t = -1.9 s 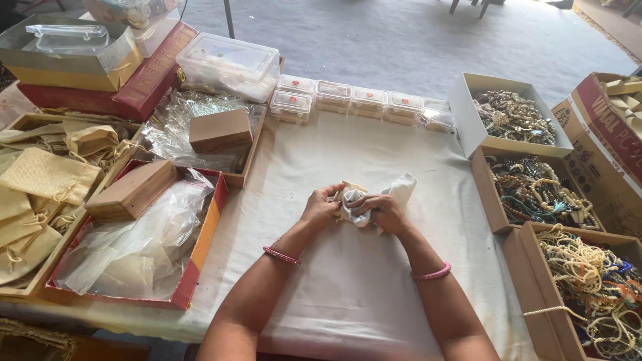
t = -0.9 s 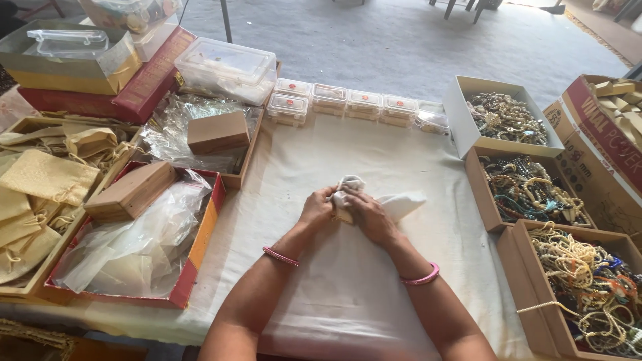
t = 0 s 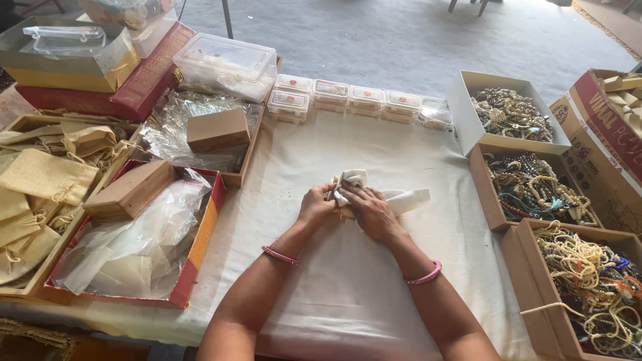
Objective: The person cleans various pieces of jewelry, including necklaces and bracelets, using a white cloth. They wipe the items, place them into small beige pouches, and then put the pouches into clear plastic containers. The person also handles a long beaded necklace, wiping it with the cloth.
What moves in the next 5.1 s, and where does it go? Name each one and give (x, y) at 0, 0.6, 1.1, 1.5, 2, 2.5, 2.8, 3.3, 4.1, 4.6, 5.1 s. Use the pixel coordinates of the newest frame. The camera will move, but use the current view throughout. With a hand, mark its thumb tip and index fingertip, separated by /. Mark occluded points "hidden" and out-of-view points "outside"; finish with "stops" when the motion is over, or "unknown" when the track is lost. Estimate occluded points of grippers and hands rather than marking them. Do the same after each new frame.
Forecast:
white cleaning cloth: (373, 195) (375, 194) (372, 196) (389, 190) (395, 194) (394, 196) (379, 200) (376, 198) (390, 195) (394, 205) (388, 205)
small beige pouch: (343, 205) (334, 194) (331, 195) (351, 195) (350, 200) (352, 201) (347, 206) (342, 200) (349, 204) (346, 194) (328, 180)
left hand: (341, 201)/(339, 186) (342, 208)/(344, 204) (340, 210)/(341, 207) (341, 199)/(342, 193) (344, 195)/(343, 188) (348, 201)/(345, 190) (343, 196)/(346, 194) (340, 193)/(343, 186) (344, 204)/(337, 201) (334, 203)/(347, 192) (319, 192)/(322, 166)
right hand: (351, 207)/(339, 190) (362, 204)/(346, 187) (356, 204)/(345, 189) (380, 190)/(372, 177) (377, 197)/(367, 184) (375, 197)/(367, 181) (356, 205)/(342, 188) (361, 213)/(356, 208) (373, 190)/(371, 181) (363, 207)/(364, 198) (348, 219)/(343, 214)

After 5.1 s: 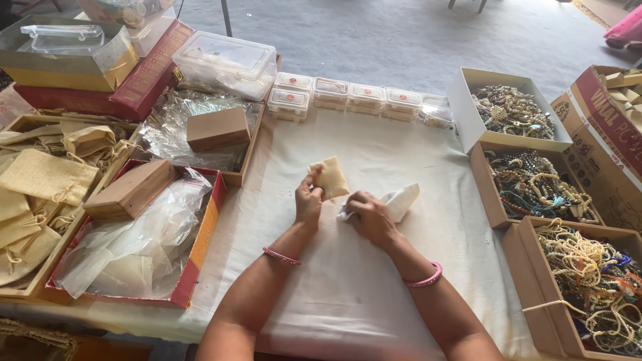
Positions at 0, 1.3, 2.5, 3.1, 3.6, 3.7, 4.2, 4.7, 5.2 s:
white cleaning cloth: (389, 204) (434, 183) stops
small beige pouch: (329, 178) hidden (352, 192) (354, 194) (360, 191) (367, 183) (349, 186) (384, 164) (340, 194)
small clear plastic container with red sticker: hidden hidden hidden hidden outside (244, 315) (340, 199) (350, 194) (349, 189)
left hand: (320, 191)/(323, 165) (343, 204)/(348, 194) outside outside outside/(112, 328) (239, 310)/(232, 268) (337, 183)/(331, 172) (341, 217)/(342, 160) (338, 220)/(327, 159)
right hand: (349, 217)/(344, 213) (357, 197)/(350, 184) (367, 200)/(365, 197) (367, 201)/(365, 197) (373, 196)/(369, 188) (374, 187)/(375, 179) (357, 207)/(356, 192) (379, 179)/(381, 173) (355, 202)/(351, 202)

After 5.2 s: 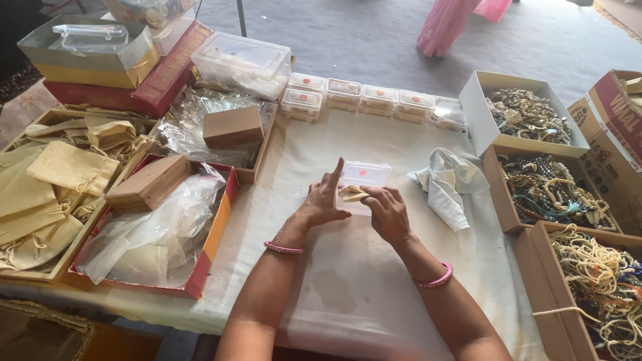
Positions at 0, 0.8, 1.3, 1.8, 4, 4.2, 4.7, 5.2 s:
small beige pouch: (353, 194) (361, 206) hidden hidden hidden hidden hidden hidden
small clear plastic container with red sticker: (361, 189) (360, 191) (362, 197) (356, 210) (421, 92) stops
left hand: (349, 219)/(340, 159) (363, 209)/(351, 192) (358, 201)/(354, 200) (348, 195)/(349, 183) (418, 277)/(416, 272) (421, 287)/(420, 273) (414, 287)/(401, 267) (415, 279)/(401, 261)
right hand: (367, 202)/(364, 201) (365, 195)/(365, 191) (372, 202)/(370, 199) (358, 222)/(361, 205) (433, 120)/(439, 107) (451, 174)/(463, 158) (591, 215)/(616, 204) outside

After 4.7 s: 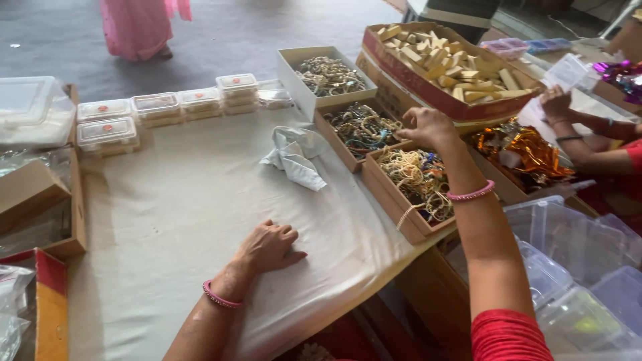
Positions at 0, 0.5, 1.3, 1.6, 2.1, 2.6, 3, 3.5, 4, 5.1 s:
white cleaning cloth: (294, 155) (294, 155) (294, 155) (294, 155) (294, 155) (218, 169) (271, 176) (257, 171) (239, 179) (222, 190)
long cream beaded necklace: hidden hidden (448, 144) (449, 100) (248, 202) (217, 203) (231, 193) (228, 193) (234, 191) (223, 191)
left hand: (304, 255)/(287, 245) (302, 248)/(285, 239) (302, 245)/(284, 238) (301, 232)/(287, 224) (224, 201)/(225, 199) (197, 198)/(193, 197) (199, 203)/(193, 203) (198, 205)/(195, 203) (197, 203)/(187, 202) (191, 199)/(193, 200)
right hand: (395, 134)/(405, 119) (459, 170)/(461, 165) (470, 115)/(472, 113) (447, 66)/(454, 58) (287, 150)/(296, 124) (226, 177)/(218, 163) (264, 171)/(263, 168) (257, 178)/(250, 176) (249, 184)/(244, 182) (236, 194)/(222, 189)

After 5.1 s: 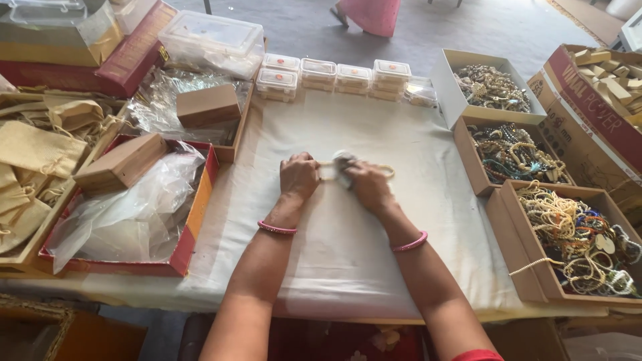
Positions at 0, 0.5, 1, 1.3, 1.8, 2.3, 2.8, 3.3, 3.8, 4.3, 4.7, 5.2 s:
white cleaning cloth: (347, 168) (335, 170) (357, 158) (395, 174) (363, 168) (345, 173) (353, 166) (347, 180) (385, 161) (380, 159) (361, 161) (360, 162)
long cream beaded necklace: (346, 170) (357, 173) (334, 171) (343, 172) (333, 175) (360, 174) (339, 177) (340, 167) (341, 156) (343, 164) (347, 180) (343, 173)
left hand: (319, 167)/(320, 168) (320, 170)/(314, 168) (315, 169)/(310, 167) (309, 164)/(309, 166) (311, 170)/(310, 167) (336, 165)/(332, 162) (334, 164)/(333, 158) (336, 168)/(337, 162) (318, 153)/(310, 146) (321, 154)/(315, 152) (346, 172)/(339, 160) (340, 167)/(337, 155)
right hand: (356, 177)/(346, 169) (351, 178)/(338, 164) (362, 172)/(354, 158) (385, 166)/(380, 169) (365, 175)/(358, 170) (342, 179)/(341, 152) (353, 175)/(357, 149) (346, 177)/(347, 151) (387, 163)/(382, 142) (381, 160)/(375, 145) (363, 168)/(354, 154) (356, 170)/(351, 156)

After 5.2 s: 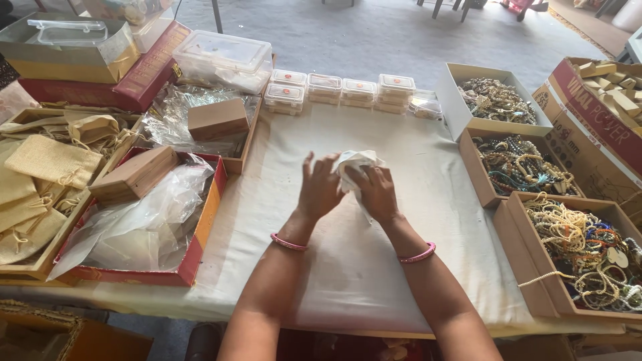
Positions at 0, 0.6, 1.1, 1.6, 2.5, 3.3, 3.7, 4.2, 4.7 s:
white cleaning cloth: (358, 170) (376, 166) (372, 156) (425, 176) stops
long cream beaded necklace: (343, 182) (338, 174) (338, 184) (351, 183) (337, 193) (330, 175) (334, 171) (334, 184) (335, 186)
left hand: (340, 176)/(336, 164) (334, 167)/(327, 164) (312, 178)/(309, 179) (314, 182)/(312, 181) (331, 163)/(338, 159) (333, 182)/(331, 171) (335, 170)/(339, 164) (337, 189)/(337, 185) (336, 188)/(332, 178)
right hand: (355, 179)/(350, 165) (378, 168)/(370, 155) (371, 174)/(365, 152) (396, 178)/(406, 168) (342, 180)/(344, 176) (342, 184)/(341, 176) (340, 184)/(345, 179) (339, 189)/(337, 168) (335, 191)/(329, 173)

